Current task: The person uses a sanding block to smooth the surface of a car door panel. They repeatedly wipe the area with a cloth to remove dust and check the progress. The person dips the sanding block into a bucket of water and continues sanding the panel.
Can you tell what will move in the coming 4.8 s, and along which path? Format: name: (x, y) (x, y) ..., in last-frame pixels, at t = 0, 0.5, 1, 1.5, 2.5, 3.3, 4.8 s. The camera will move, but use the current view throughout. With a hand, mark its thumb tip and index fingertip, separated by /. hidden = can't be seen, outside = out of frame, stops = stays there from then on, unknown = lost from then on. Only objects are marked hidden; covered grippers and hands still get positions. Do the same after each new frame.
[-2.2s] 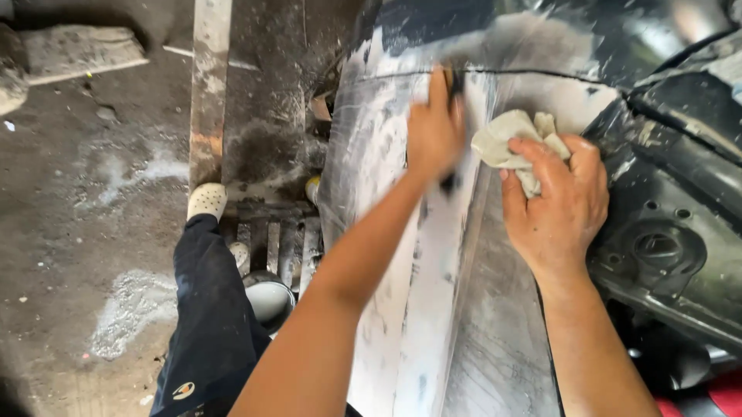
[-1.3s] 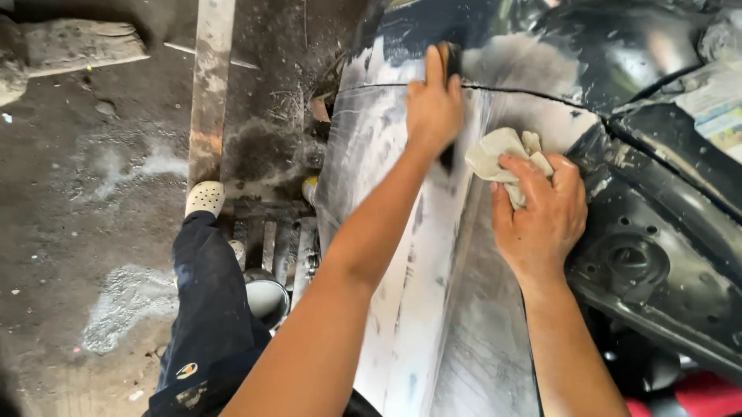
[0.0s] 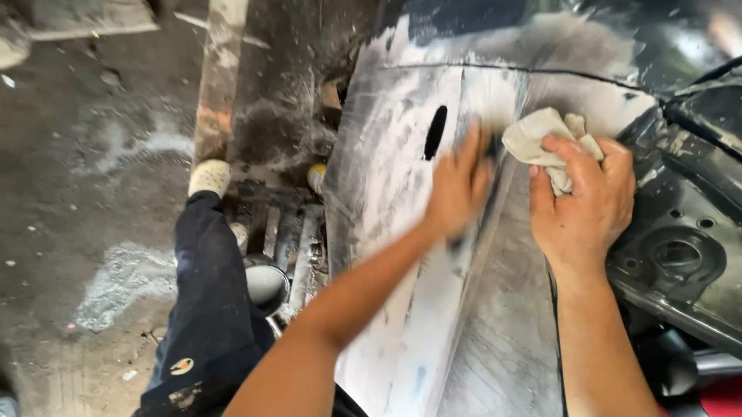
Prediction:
black sanding block: (477, 183) (467, 237) (456, 268) (455, 250) (453, 213) (449, 227) (482, 192)
left hand: (488, 155)/(473, 107) (473, 212)/(464, 170) (468, 237)/(457, 197) (462, 243)/(451, 204) (459, 213)/(443, 174) (455, 221)/(440, 183) (493, 187)/(476, 145)

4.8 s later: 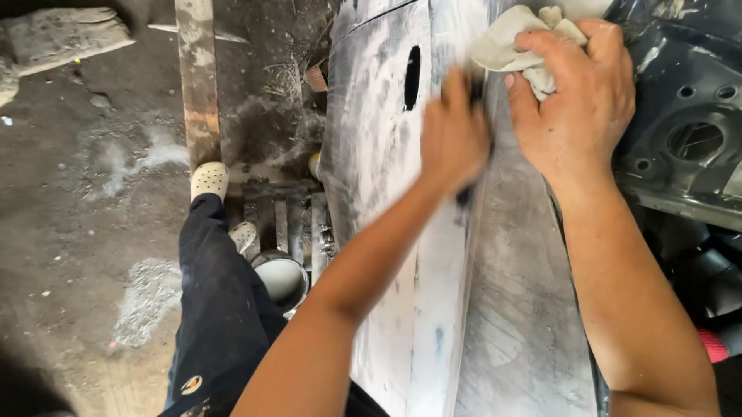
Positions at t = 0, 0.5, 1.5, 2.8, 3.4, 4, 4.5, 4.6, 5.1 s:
black sanding block: (471, 130) (481, 59) (476, 87) (459, 158) (457, 16) (458, 98) (460, 111) (474, 47) outside
crumpled off-white cloth: (525, 46) (523, 53) (502, 90) (523, 56) (514, 67) (514, 61) (513, 51) (519, 58) (609, 38)
left hand: (481, 121)/(454, 78) (503, 46)/outside (480, 80)/(461, 25) (459, 148)/(442, 99) (466, 11)/outside (462, 74)/(436, 18) (472, 101)/(458, 40) (479, 47)/outside outside
right hand: (517, 82)/(526, 52) (517, 87)/(525, 55) (501, 107)/(506, 86) (513, 82)/(524, 71) (512, 85)/(522, 70) (511, 79)/(521, 63) (505, 80)/(515, 65) (509, 83)/(517, 68) (607, 55)/(643, 34)

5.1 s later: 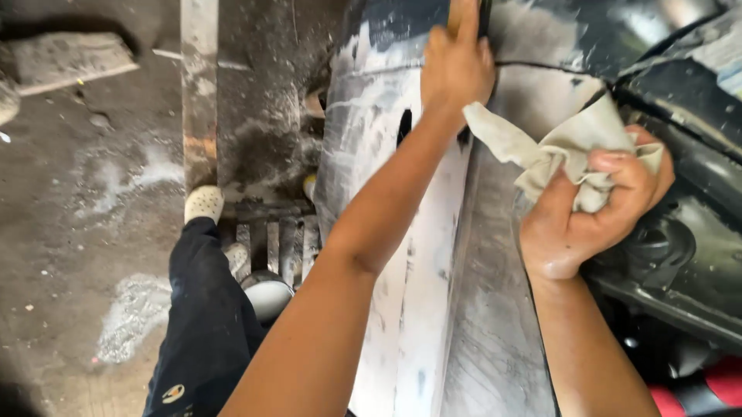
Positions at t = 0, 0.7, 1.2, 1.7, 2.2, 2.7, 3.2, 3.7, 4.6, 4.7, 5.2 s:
black sanding block: (475, 67) (460, 159) (469, 73) (445, 71) (457, 129) (452, 181) (453, 172) (452, 112) (436, 70) (435, 78) (444, 113)
crumpled off-white cloth: (568, 156) (498, 147) (495, 148) (493, 150) (494, 154) (492, 150) (487, 150) (489, 146) (495, 138) (490, 144) (496, 146)
left hand: (482, 61)/(467, 14) (467, 143)/(457, 89) (478, 85)/(465, 35) (453, 77)/(431, 35) (463, 122)/(449, 76) (460, 152)/(447, 105) (462, 146)/(455, 95) (458, 110)/(442, 63) (444, 65)/(422, 25) (444, 63)/(420, 26) (454, 92)/(428, 43)
right hand: (567, 168)/(594, 161) (496, 178)/(494, 151) (504, 181)/(496, 148) (502, 180)/(496, 151) (501, 180)/(494, 153) (503, 167)/(492, 142) (499, 174)/(492, 147) (499, 172)/(491, 146) (504, 169)/(493, 142) (503, 170)/(493, 143) (500, 167)/(493, 135)

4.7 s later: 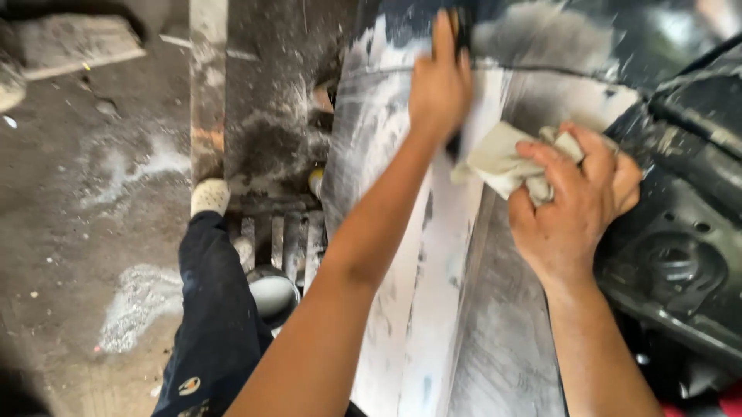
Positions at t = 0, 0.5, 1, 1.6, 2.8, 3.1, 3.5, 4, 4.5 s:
black sanding block: (458, 81) (466, 119) (477, 167) (453, 244) (455, 272) (455, 176) (459, 150) (462, 217) (467, 249)
crumpled off-white cloth: (518, 160) (526, 163) (549, 136) (530, 173) (559, 340) (553, 305) stops
left hand: (468, 65)/(445, 26) (478, 97)/(455, 45) (497, 99)/(483, 42) (458, 237)/(444, 194) (462, 212)/(444, 175) (469, 177)/(448, 141) (473, 141)/(453, 104) (470, 148)/(446, 111) (472, 212)/(454, 176)
right hand: (531, 187)/(523, 159) (529, 184)/(525, 152) (540, 177)/(543, 141) (499, 214)/(516, 175) (546, 354)/(570, 339) (550, 321)/(572, 309) (552, 317)/(572, 306) stops

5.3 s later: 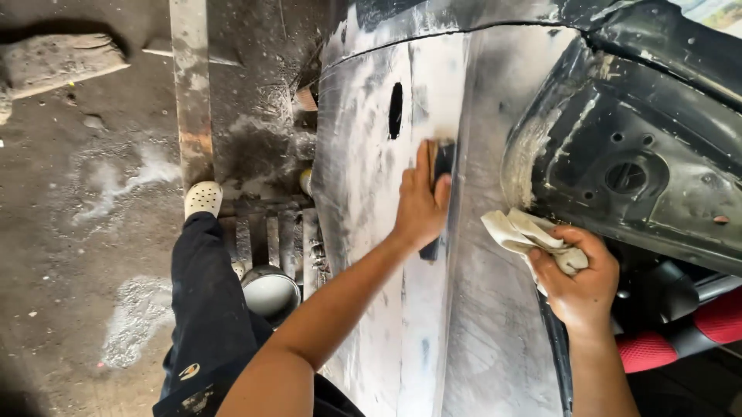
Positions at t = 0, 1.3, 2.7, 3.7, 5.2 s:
black sanding block: (437, 195) (434, 249) (418, 201) (426, 274) (447, 227)
crumpled off-white cloth: (531, 240) (529, 235) (529, 238) (537, 224) (528, 238)
left hand: (440, 159)/(414, 126) (442, 225)/(420, 191) (428, 199)/(405, 166) (431, 264)/(406, 233) (453, 156)/(432, 121)
right hand: (533, 249)/(548, 235) (532, 245)/(548, 234) (532, 250)/(548, 239) (543, 237)/(562, 224) (531, 246)/(544, 232)

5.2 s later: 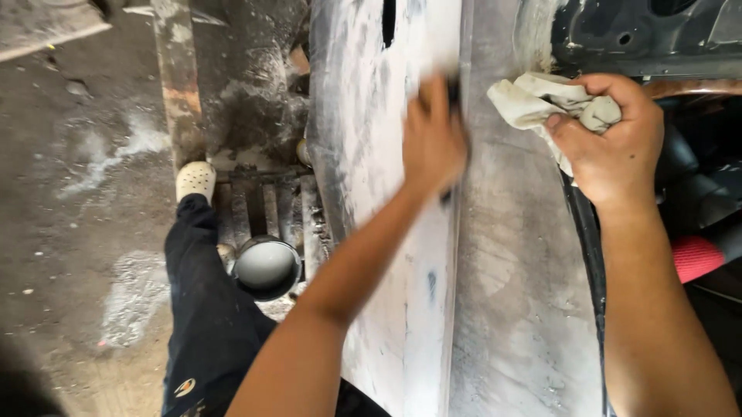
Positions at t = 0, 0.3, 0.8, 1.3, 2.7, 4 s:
black sanding block: (450, 133) (439, 155) (434, 142) (437, 90) outside outside
crumpled off-white cloth: (547, 107) (542, 114) (539, 115) (542, 121) (542, 117) (538, 143)
left hand: (452, 40)/outside (442, 103)/(422, 55) (436, 58)/(414, 10) (440, 48)/outside outside outside
right hand: (551, 116)/(567, 94) (547, 126)/(565, 107) (546, 121)/(561, 101) (548, 130)/(563, 112) (551, 130)/(562, 108) (551, 153)/(562, 130)

